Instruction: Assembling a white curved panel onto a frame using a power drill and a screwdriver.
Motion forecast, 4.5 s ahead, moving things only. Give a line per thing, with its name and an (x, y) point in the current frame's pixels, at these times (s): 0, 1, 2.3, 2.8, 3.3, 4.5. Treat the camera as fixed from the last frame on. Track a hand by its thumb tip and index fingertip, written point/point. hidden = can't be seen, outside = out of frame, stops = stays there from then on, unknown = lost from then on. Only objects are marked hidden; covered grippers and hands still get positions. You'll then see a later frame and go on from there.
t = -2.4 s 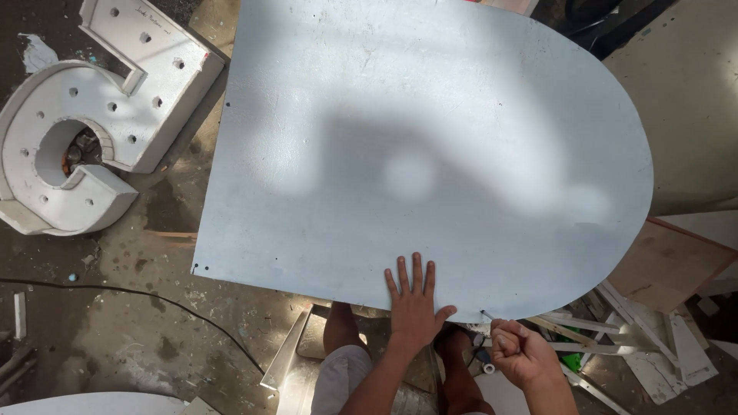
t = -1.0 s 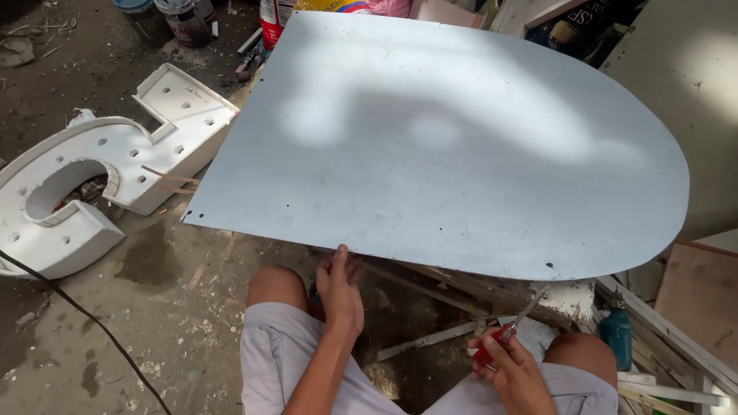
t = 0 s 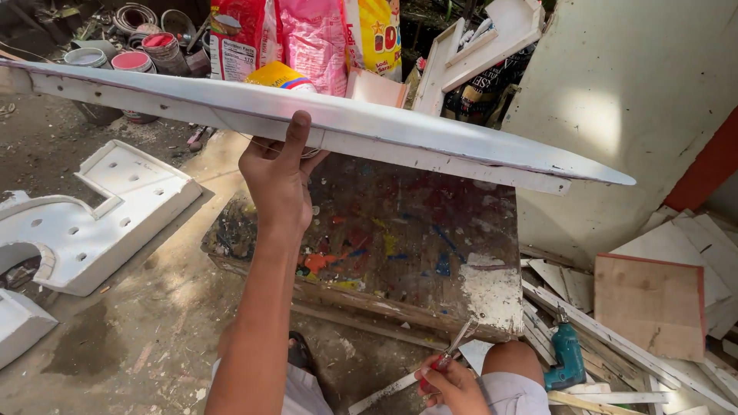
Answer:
white arched panel on frame: (317, 121) (329, 131) (344, 135) (395, 125) (391, 110) (348, 115)
red-handled screwdriver: (445, 357) (483, 343) (544, 210) (501, 198) (476, 193) (609, 265)
left hand: (301, 123)/(288, 108) (300, 137)/(282, 145) (423, 195)/(424, 170) (474, 168)/(461, 137) (427, 139)/(429, 125) (631, 131)/(527, 146)
right hand: (425, 368)/(424, 366) (459, 347)/(454, 346) (566, 206)/(555, 169) (529, 188)/(508, 139) (476, 141)/(475, 122) (570, 179)/(618, 139)

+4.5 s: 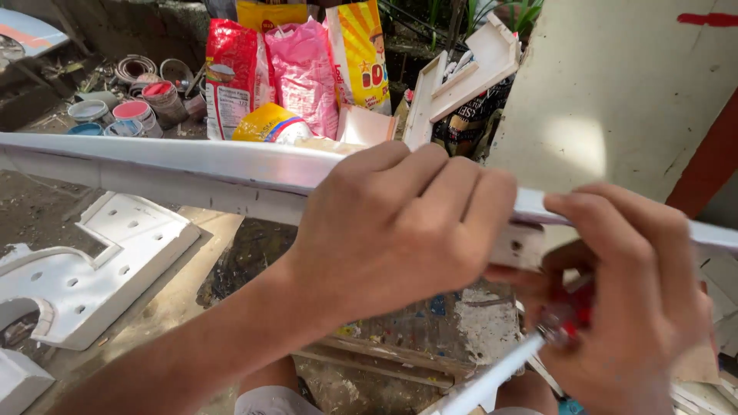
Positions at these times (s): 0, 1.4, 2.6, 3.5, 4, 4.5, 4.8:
white arched panel on frame: (317, 173) (404, 235) (384, 239) (355, 236) (352, 242) stops
red-handled screwdriver: (544, 334) outside (521, 410) (543, 373) (512, 359) (519, 356) (513, 359)
left hand: (540, 215)/(456, 225) (623, 344)/(561, 377) (467, 336)/(460, 341) (446, 349)/(467, 327) (457, 372)/(459, 331) (459, 367)/(461, 332) (457, 365)/(462, 331)
right hand: (504, 249)/(543, 211) outside/(636, 355) (534, 371)/(526, 349) (550, 383)/(537, 370) (529, 372)/(517, 365) stops

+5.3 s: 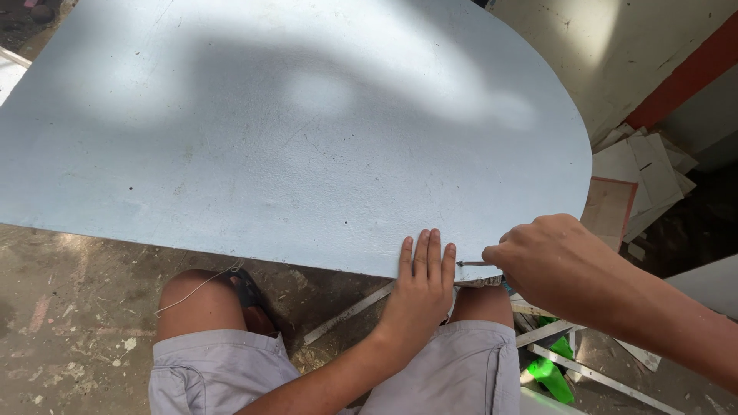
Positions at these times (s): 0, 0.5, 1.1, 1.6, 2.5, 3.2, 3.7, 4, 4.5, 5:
red-handled screwdriver: (489, 264) (489, 271) (499, 264) (490, 274) (502, 258) (490, 259) (492, 253) (501, 269) (506, 262) (501, 274)
left hand: (444, 282)/(454, 246) (442, 291)/(454, 255) (438, 265)/(454, 224) (430, 271)/(452, 226) (437, 264)/(452, 220) (437, 265)/(452, 221) (439, 262)/(451, 222) (437, 263)/(450, 225) stops
right hand: (521, 257)/(523, 278) (514, 285)/(501, 274) (489, 258)/(518, 279) (545, 300)/(525, 312) (507, 226)/(514, 248) (497, 292)/(539, 282) (493, 242)/(491, 263) (548, 276)/(508, 276) (498, 248)/(509, 263) (540, 276)/(536, 274)

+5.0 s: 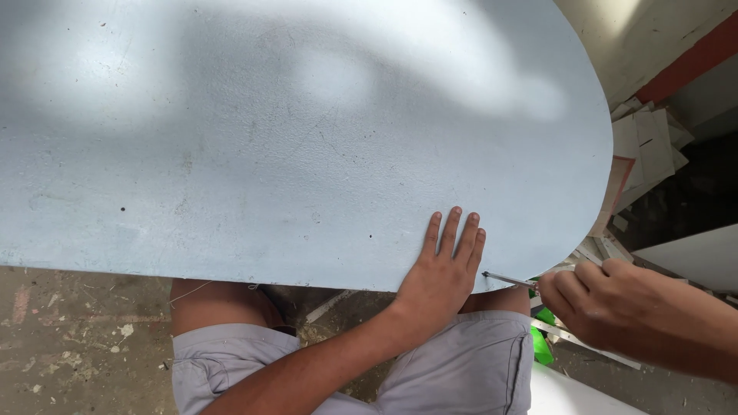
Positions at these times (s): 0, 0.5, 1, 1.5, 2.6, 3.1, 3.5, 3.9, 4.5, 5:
red-handled screwdriver: (534, 286) (547, 277) (542, 275) (541, 274) (547, 278) (540, 280) (535, 274) (532, 281) (531, 273) (538, 277)
right hand: (577, 293)/(573, 290) (552, 285)/(556, 277) (556, 259)/(574, 306) (556, 285)/(578, 289) (557, 283)/(559, 270) (541, 282)/(552, 299) (585, 281)/(556, 280) (568, 301)/(566, 311) (527, 266)/(567, 291) (579, 284)/(538, 285)

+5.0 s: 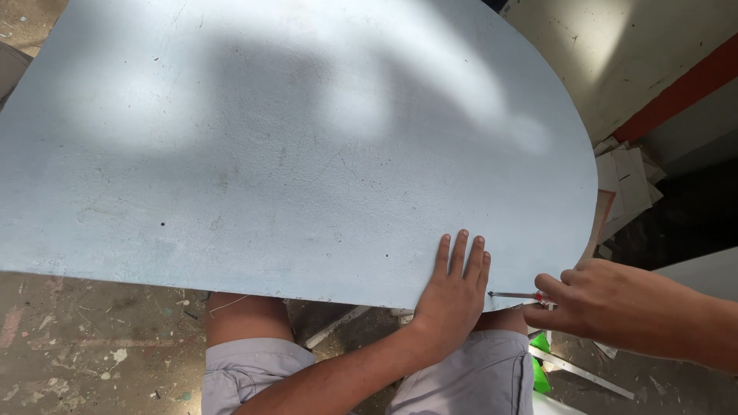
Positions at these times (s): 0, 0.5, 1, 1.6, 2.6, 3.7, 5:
red-handled screwdriver: (542, 299) (537, 306) (544, 309) (538, 298) (535, 305) (533, 274) (615, 276)
left hand: (469, 305)/(488, 257) (474, 303)/(491, 257) (471, 301)/(488, 254) (476, 296)/(488, 253) (474, 298)/(491, 256) (542, 322)/(539, 285) (577, 291)/(578, 290)
right hand: (580, 305)/(542, 305) (571, 316)/(579, 317) (579, 331)/(552, 329) (548, 306)/(541, 334) (579, 314)/(554, 302) (515, 267)/(535, 279) (646, 210)/(631, 274)

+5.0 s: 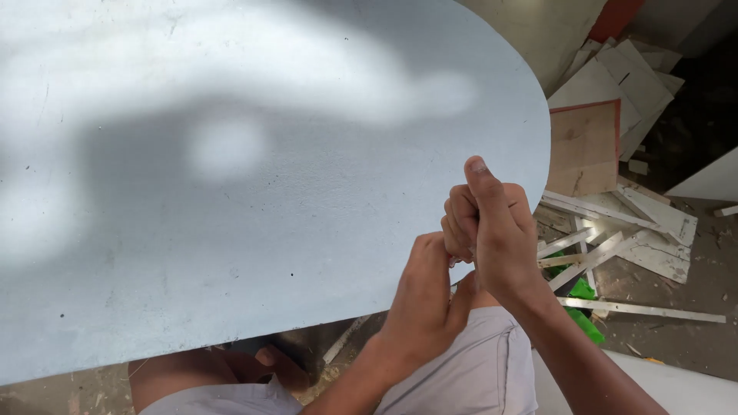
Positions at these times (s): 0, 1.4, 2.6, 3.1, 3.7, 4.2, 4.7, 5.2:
white arched panel on frame: (236, 167) (236, 167) (236, 167) (236, 167) (236, 167) (236, 167) (264, 148) (232, 133)
red-handled screwdriver: (464, 248) (444, 266) (479, 259) (456, 263) (474, 257) (494, 277) (442, 356) (464, 310)
left hand: (467, 264)/(463, 264) (470, 267)/(461, 272) (484, 247)/(471, 273) (474, 259)/(459, 264) (464, 273)/(475, 260) (390, 347)/(385, 349) (228, 316)/(223, 324) (173, 310)/(175, 297)
right hand: (473, 163)/(486, 239) (443, 182)/(474, 250) (498, 193)/(498, 264) (431, 244)/(467, 303) (549, 216)/(484, 273) (477, 246)/(481, 283) (439, 295)/(413, 303) (498, 249)/(483, 274)

